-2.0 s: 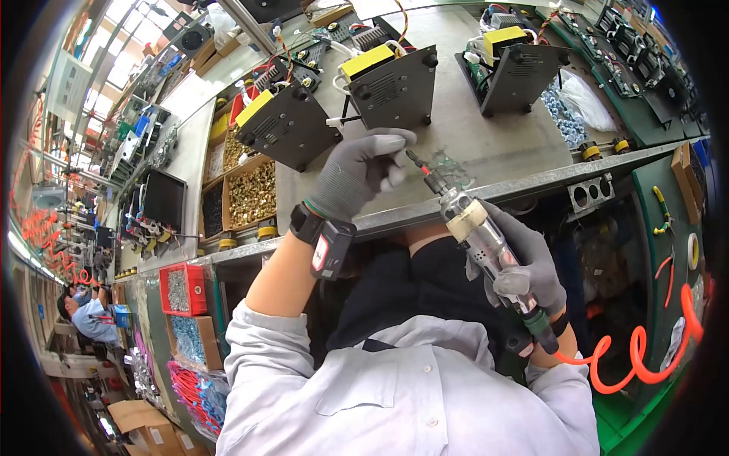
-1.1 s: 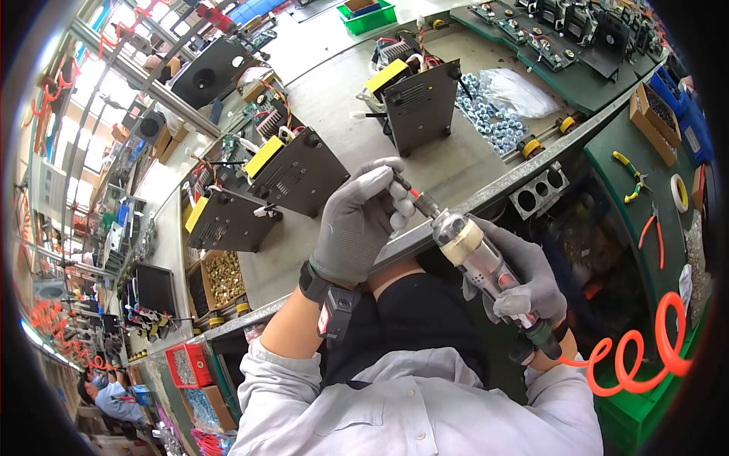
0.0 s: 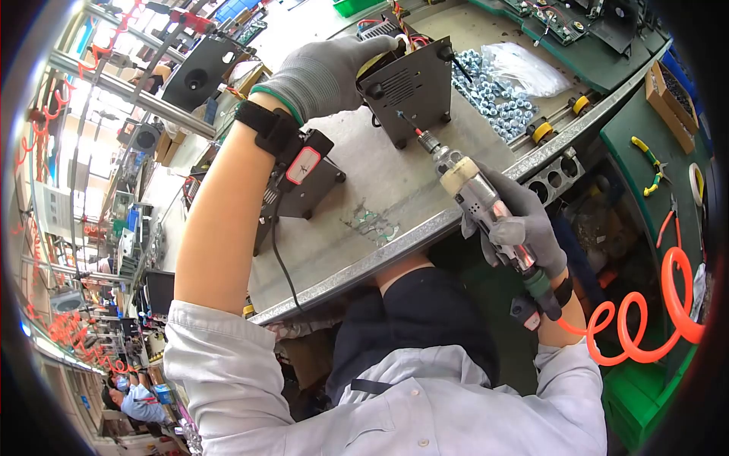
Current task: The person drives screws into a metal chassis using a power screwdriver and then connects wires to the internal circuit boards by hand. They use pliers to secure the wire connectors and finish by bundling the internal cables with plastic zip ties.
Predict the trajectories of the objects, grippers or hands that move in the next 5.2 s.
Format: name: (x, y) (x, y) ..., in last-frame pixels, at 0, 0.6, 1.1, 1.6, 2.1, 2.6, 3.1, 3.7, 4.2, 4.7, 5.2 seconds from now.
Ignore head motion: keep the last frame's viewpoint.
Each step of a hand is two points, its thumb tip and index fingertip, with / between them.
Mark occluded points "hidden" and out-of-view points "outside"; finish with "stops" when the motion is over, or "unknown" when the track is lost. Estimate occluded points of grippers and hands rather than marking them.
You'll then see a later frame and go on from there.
pneumatic screwdriver with orange hose: (477, 196) (464, 187) (463, 226) (409, 269) (413, 267) (409, 272) (362, 344) (463, 304) (503, 211) (494, 204) (490, 203)
black metal chassis with yellow transformer: (408, 84) (409, 85) (407, 102) stops
left hand: (358, 88)/(398, 44) (366, 86)/(400, 44) (341, 114)/(368, 48) (204, 340)/(206, 340) (217, 396)/(216, 394) (198, 416)/(195, 409) (258, 278)/(280, 272) (351, 207)/(376, 208) (421, 70)/(378, 55) (410, 74)/(389, 67) (416, 63)/(385, 70)
right hand: (499, 233)/(465, 169) (480, 221)/(451, 159) (481, 264)/(448, 198) (427, 277)/(408, 261) (430, 279)/(412, 272) (420, 278)/(411, 268) (384, 398)/(361, 308) (491, 357)/(449, 263) (525, 248)/(494, 181) (512, 237)/(482, 176) (508, 232)/(474, 183)

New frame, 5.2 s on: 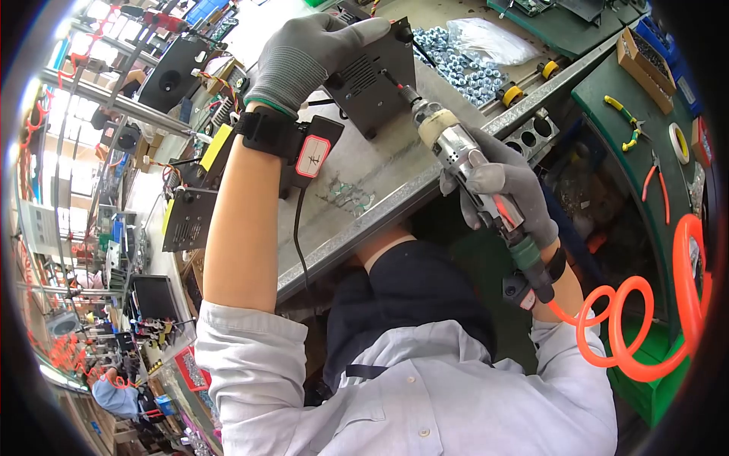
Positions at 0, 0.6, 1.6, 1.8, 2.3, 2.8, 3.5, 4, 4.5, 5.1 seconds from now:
pneumatic screwdriver with orange hose: (459, 152) (461, 156) (445, 162) (444, 160) (440, 158) (442, 159) (460, 154) (456, 237) (440, 252) (452, 250)
left hand: (375, 30)/(348, 43) (382, 30)/(345, 48) (383, 33)/(344, 44) (386, 32)/(345, 45) (388, 28)/(344, 49) (384, 29)/(348, 49) (363, 43)/(336, 44) (333, 168)/(348, 158) (317, 167)/(342, 163) (333, 149)/(365, 159)
right hand: (480, 175)/(442, 137) (487, 179)/(446, 137) (452, 202)/(444, 128) (450, 206)/(444, 125) (447, 207)/(449, 123) (448, 206)/(450, 123) (469, 193)/(451, 125) (483, 287)/(442, 198) (467, 309)/(431, 213) (487, 306)/(439, 211)

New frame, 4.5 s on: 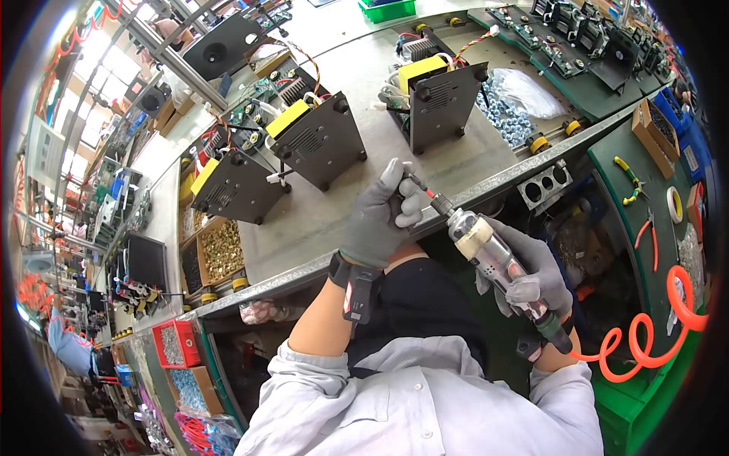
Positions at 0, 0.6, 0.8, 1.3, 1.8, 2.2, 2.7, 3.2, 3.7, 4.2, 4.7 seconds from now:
pneumatic screwdriver with orange hose: (487, 251) (500, 248) (511, 229) (513, 174) (518, 172) (499, 235) (482, 253) (496, 245) (500, 194) (489, 181) (516, 213)
black metal chassis with yellow transformer: (440, 98) (440, 98) (440, 98) (442, 98) (445, 96) (440, 96) (440, 96) (440, 96) (440, 96) (435, 91) (427, 88)
left hand: (388, 162)/(410, 164) (412, 149)/(433, 165) (432, 136)/(444, 157) (448, 56)/(416, 68) (436, 51)/(422, 73) (386, 171)/(402, 164) (381, 167)/(405, 165) (404, 154)/(424, 159) (429, 119)/(399, 72) (415, 103)/(410, 64) (368, 201)/(368, 187)
right hand: (512, 295)/(477, 222) (530, 291)/(487, 220) (529, 271)/(500, 197) (529, 199)/(503, 151) (537, 192)/(506, 150) (525, 267)/(483, 206) (508, 290)/(469, 224) (523, 280)/(477, 217) (524, 222)/(482, 171) (509, 203)/(469, 159) (531, 206)/(500, 195)

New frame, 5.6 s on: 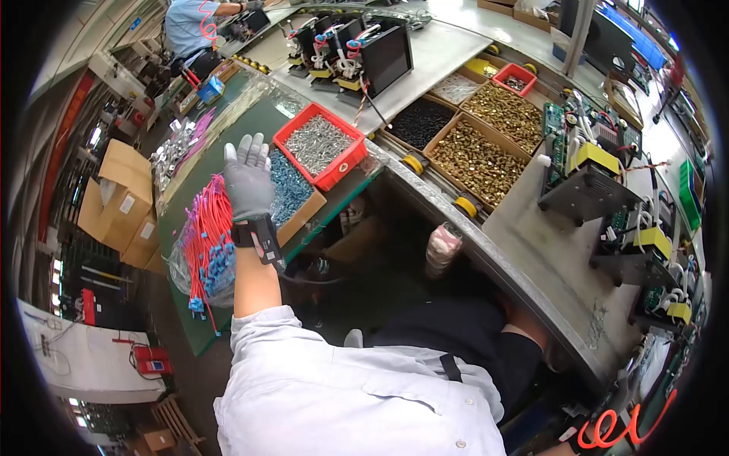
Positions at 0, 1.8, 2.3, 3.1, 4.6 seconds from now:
black metal chassis with yellow transformer: (670, 308) (658, 318) (664, 316) (671, 299) (670, 280)
black metal chassis with yellow transformer: (638, 253) (638, 253) (652, 234) (638, 251) (639, 240)
left hand: (226, 147)/(249, 136) (560, 274)/(577, 265) (653, 270)/(657, 253) (586, 300)/(596, 295) (576, 213)/(574, 181)
right hand: (645, 329)/(644, 292) (644, 377)/(655, 371) (649, 343)/(670, 338) (664, 316)/(678, 320) unknown

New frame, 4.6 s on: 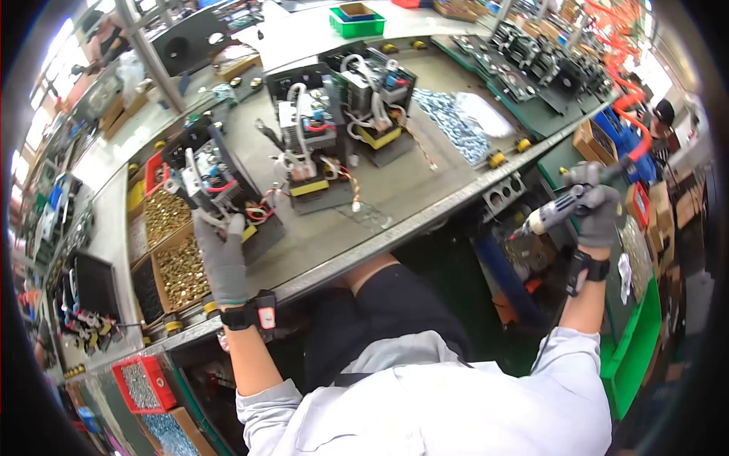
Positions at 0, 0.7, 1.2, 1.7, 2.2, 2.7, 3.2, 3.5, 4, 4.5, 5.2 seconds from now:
pneumatic screwdriver with orange hose: (558, 210) (511, 218) stops
black metal chassis with yellow transformer: (374, 103) (374, 103) (366, 95) (374, 102) (379, 93) (408, 93) stops
black metal chassis with yellow transformer: (310, 135) (310, 135) (310, 135) (310, 135) (331, 117) (356, 124) (392, 108) (407, 113) stops
black metal chassis with yellow transformer: (214, 185) (217, 182) (222, 179) (230, 175) (259, 161) (270, 158) (316, 141) stops
left hand: (236, 216)/(213, 203) (232, 219)/(213, 210) (232, 222)/(212, 216) (238, 221)/(208, 207) (264, 203)/(227, 188) (279, 202)/(241, 182) (311, 195)/(279, 167) (232, 285)/(187, 267) outside outside unknown
right hand: (591, 200)/(593, 184) (496, 221)/(500, 213) (370, 94)/(379, 54) (391, 105)/(390, 82) (311, 128)/(315, 121) (372, 137)/(366, 140) (403, 132)/(395, 130) (423, 107)/(415, 100) (384, 121)/(384, 121) (388, 122)/(389, 126) (387, 122)/(389, 126)

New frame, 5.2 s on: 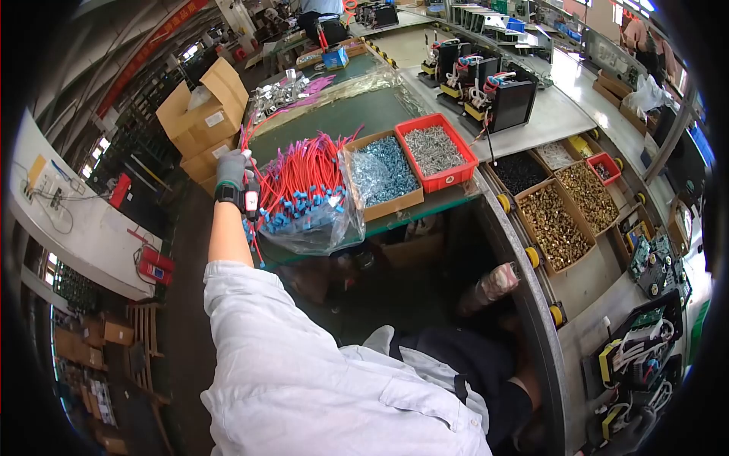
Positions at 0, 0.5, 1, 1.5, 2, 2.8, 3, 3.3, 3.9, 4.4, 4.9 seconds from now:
black metal chassis with yellow transformer: (636, 348) (636, 348) (636, 348) (636, 348) (636, 348) (636, 369) (634, 369) (631, 371) (629, 374) (626, 375) (633, 370)
bunch of red wires with connectors: (247, 160) (248, 108) (579, 158) (604, 332) (639, 343) hidden (676, 350) (670, 342) (668, 345) (666, 340) (665, 335)
left hand: (248, 150)/(248, 150) (251, 101)/(261, 101) (581, 155)/(599, 163) (597, 346)/(601, 344) (590, 368)/(606, 351) (675, 305)/(661, 309) (674, 301)/(661, 309) (675, 302)/(661, 309) (675, 301)/(660, 309) (673, 299)/(657, 311) (675, 293)/(661, 304)

